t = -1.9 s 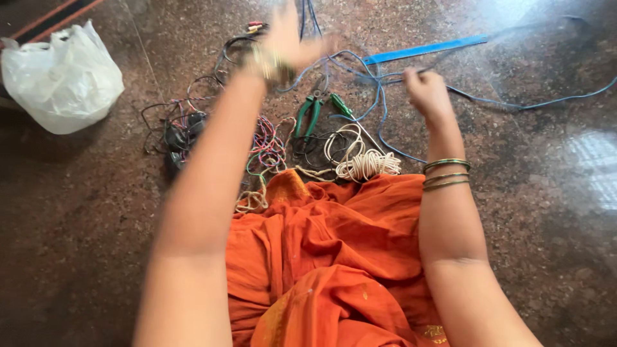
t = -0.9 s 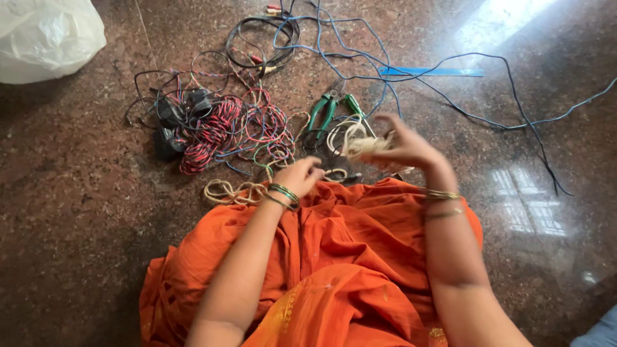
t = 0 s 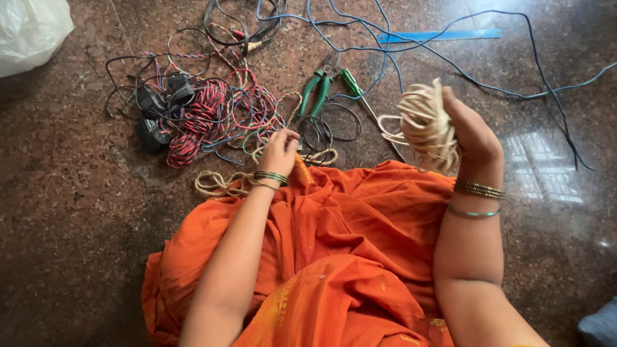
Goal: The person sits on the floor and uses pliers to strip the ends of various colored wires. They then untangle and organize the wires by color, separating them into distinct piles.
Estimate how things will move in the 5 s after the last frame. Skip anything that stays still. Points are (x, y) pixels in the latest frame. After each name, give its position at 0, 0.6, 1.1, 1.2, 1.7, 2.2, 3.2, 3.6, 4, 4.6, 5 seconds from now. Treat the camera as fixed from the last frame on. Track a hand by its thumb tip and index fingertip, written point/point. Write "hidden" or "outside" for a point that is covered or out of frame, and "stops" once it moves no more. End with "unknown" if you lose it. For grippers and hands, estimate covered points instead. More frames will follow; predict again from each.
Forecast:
cream-white cable bundle: (427, 125) (411, 151) (408, 155) stops
thin black USB cable: (324, 127) (330, 132) (323, 137) (322, 139) (336, 134) (336, 196) (305, 121) (312, 134) (318, 144) (328, 183) (327, 186)
left hand: (295, 141)/(294, 135) (301, 155)/(304, 141) (265, 124)/(267, 114) (209, 115)/(214, 104) (228, 118)/(247, 128) (153, 113)/(165, 112) (37, 173)/(34, 159) (36, 208)/(34, 196) (31, 185)/(50, 170) (269, 114)/(276, 118) (284, 118)/(290, 124)
right hand: (447, 88)/(417, 97) (398, 131)/(414, 133) (336, 160)/(328, 132) (336, 159)/(329, 139) (350, 119)/(353, 122) (341, 170)/(345, 164) (486, 65)/(512, 50) (587, 79)/(603, 69) (565, 96)/(576, 89) (346, 127)/(336, 129) (336, 141)/(329, 139)

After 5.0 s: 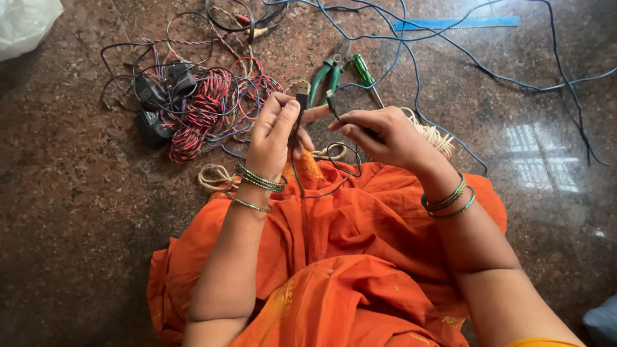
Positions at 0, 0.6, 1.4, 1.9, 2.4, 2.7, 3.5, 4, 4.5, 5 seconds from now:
cream-white cable bundle: (431, 138) (431, 138) (431, 138) (431, 138) (431, 138) (431, 138) (431, 138) (431, 138) (431, 138) (408, 136)
thin black USB cable: (333, 178) (331, 180) (330, 168) (332, 163) (337, 165) (336, 154) (353, 144) hidden hidden hidden
left hand: (288, 102)/(294, 109) (292, 102)/(295, 105) (318, 110)/(321, 96) (337, 117)/(332, 104) (339, 130)/(329, 123) (313, 115)/(307, 112) (363, 146)/(359, 136) (186, 94)/(201, 94) (177, 97)/(133, 78) (289, 141)/(287, 120)
right hand: (344, 130)/(336, 127) (342, 130)/(335, 126) (339, 130)/(338, 126) (345, 112)/(342, 108) (352, 119)/(350, 123) (358, 113)/(359, 114) (381, 99)/(378, 97) (390, 92)/(390, 83) (380, 93)/(378, 87) (393, 137)/(403, 102)

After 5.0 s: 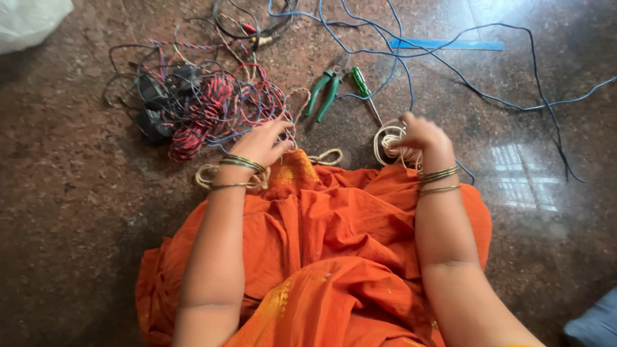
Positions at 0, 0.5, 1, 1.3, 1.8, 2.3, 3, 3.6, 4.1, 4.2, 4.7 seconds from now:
cream-white cable bundle: (403, 147) (396, 136) (391, 144) (366, 139) (341, 127) (299, 136) (319, 120) (420, 68) (395, 91) (372, 110) (331, 152)
left hand: (290, 145)/(289, 126) (303, 143)/(296, 114) (327, 165)/(314, 120) (281, 127)/(285, 130) (286, 126)/(282, 121) (271, 127)/(285, 113) (230, 110)/(254, 118) (81, 148)/(102, 127) (158, 108)/(156, 99) (191, 105)/(220, 100) (219, 115)/(256, 111)
right hand: (388, 148)/(398, 116) (366, 126)/(372, 102) (357, 99)/(333, 100) (363, 97)/(323, 108) (364, 98)/(328, 102) (362, 105)/(347, 99) (328, 141)/(330, 98) (438, 78)/(413, 70) (407, 88)/(381, 77) (384, 109)/(370, 81) (342, 150)/(333, 120)

